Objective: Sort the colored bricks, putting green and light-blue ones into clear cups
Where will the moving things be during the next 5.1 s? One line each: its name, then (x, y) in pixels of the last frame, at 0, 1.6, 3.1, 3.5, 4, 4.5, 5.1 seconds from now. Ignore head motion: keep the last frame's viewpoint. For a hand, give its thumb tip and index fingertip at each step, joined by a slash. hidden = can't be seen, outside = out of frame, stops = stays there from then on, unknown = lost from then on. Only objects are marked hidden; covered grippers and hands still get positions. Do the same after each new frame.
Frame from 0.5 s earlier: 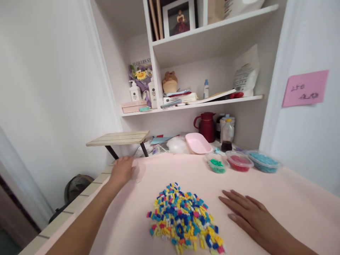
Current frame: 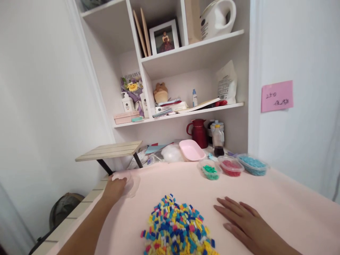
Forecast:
clear round plastic cup: (127, 183) (218, 196) stops
left hand: (121, 186)/(125, 187) (173, 184)/(177, 180) (156, 202)/(160, 192) (156, 202)/(161, 194) (156, 200)/(166, 196) (166, 212)/(168, 197) (163, 210)/(169, 200)
right hand: (225, 224)/(213, 207) (252, 192)/(241, 180) (249, 188)/(241, 180) (245, 192)/(240, 182) (242, 197)/(237, 181) (242, 202)/(238, 183) (241, 199)/(236, 182)

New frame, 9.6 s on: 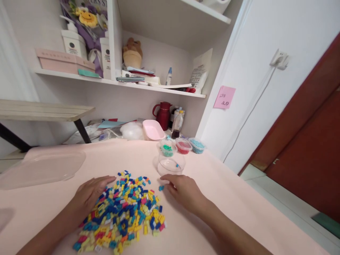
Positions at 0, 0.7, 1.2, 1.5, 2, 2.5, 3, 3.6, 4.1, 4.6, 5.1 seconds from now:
teal-blue brick: (163, 187) (182, 158) (167, 162) stops
teal-blue brick: (160, 189) (160, 189) (160, 189) (161, 191) (178, 164) (172, 166) stops
teal-blue brick: hidden hidden hidden hidden (148, 182) (148, 182) (148, 182) (162, 188) (165, 188) (166, 176) (167, 165)
right hand: (171, 186)/(162, 181) (183, 161)/(179, 156) (169, 183)/(160, 182) (167, 191)/(160, 195) (180, 165)/(177, 164) (184, 162)/(178, 157) (156, 194)/(149, 182) (171, 189)/(160, 187) (171, 190)/(169, 191) (182, 160)/(177, 157) (153, 195)/(143, 179)

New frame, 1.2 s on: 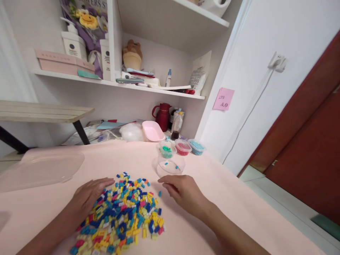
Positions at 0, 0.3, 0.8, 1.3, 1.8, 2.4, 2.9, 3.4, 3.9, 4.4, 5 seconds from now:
teal-blue brick: (160, 193) (160, 193) (177, 166) (172, 168) stops
teal-blue brick: hidden hidden (147, 184) (147, 184) (146, 184) (161, 190) (164, 190) (165, 178) (166, 167) stops
teal-blue brick: hidden hidden hidden hidden hidden hidden hidden hidden hidden (157, 190) (164, 188)
right hand: (168, 185)/(159, 184) (166, 193)/(159, 197) (179, 166)/(176, 166) (183, 164)/(177, 158) (155, 196)/(148, 184) (170, 191)/(159, 189) (170, 192)/(168, 193) (181, 162)/(176, 159) (152, 198)/(142, 181) (165, 190)/(156, 186) (170, 190)/(164, 190)

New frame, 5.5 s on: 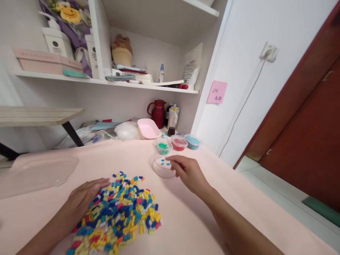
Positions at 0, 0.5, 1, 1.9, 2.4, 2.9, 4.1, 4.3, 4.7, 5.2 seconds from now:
teal-blue brick: hidden hidden hidden hidden hidden hidden (155, 186) (165, 170) (175, 153) hidden
right hand: (174, 164)/(165, 161) (164, 202)/(152, 201) (166, 207)/(155, 205) (180, 153)/(177, 150) (161, 198)/(147, 199) (164, 202)/(159, 209) (156, 184)/(154, 189) (166, 165)/(165, 174) (179, 154)/(177, 149) (164, 191)/(157, 193)

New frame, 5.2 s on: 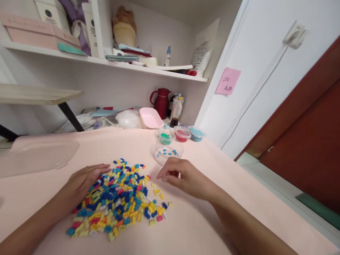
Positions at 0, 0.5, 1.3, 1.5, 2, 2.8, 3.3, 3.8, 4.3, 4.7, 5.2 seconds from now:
teal-blue brick: hidden hidden hidden hidden hidden hidden (138, 193) (141, 195) (179, 143) hidden hidden
right hand: (165, 179)/(158, 180) (162, 202)/(152, 202) (180, 147)/(179, 147) (178, 147)/(178, 143) (153, 197)/(144, 195) (152, 204)/(134, 199) (143, 202)/(137, 202) (142, 195)/(136, 196) (181, 144)/(179, 142) (173, 156)/(166, 155) (182, 187)/(172, 186)

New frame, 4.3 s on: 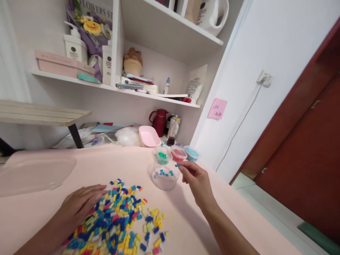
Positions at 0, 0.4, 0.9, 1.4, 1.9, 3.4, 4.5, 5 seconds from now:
teal-blue brick: hidden (172, 211) (171, 212) (174, 173) hidden hidden hidden hidden
right hand: (179, 167)/(177, 165) (171, 179)/(165, 178) (179, 213)/(169, 212) (176, 176)/(173, 174) (159, 205)/(149, 208) (165, 189)/(164, 186) (148, 220)/(137, 222) (147, 221)/(142, 224)

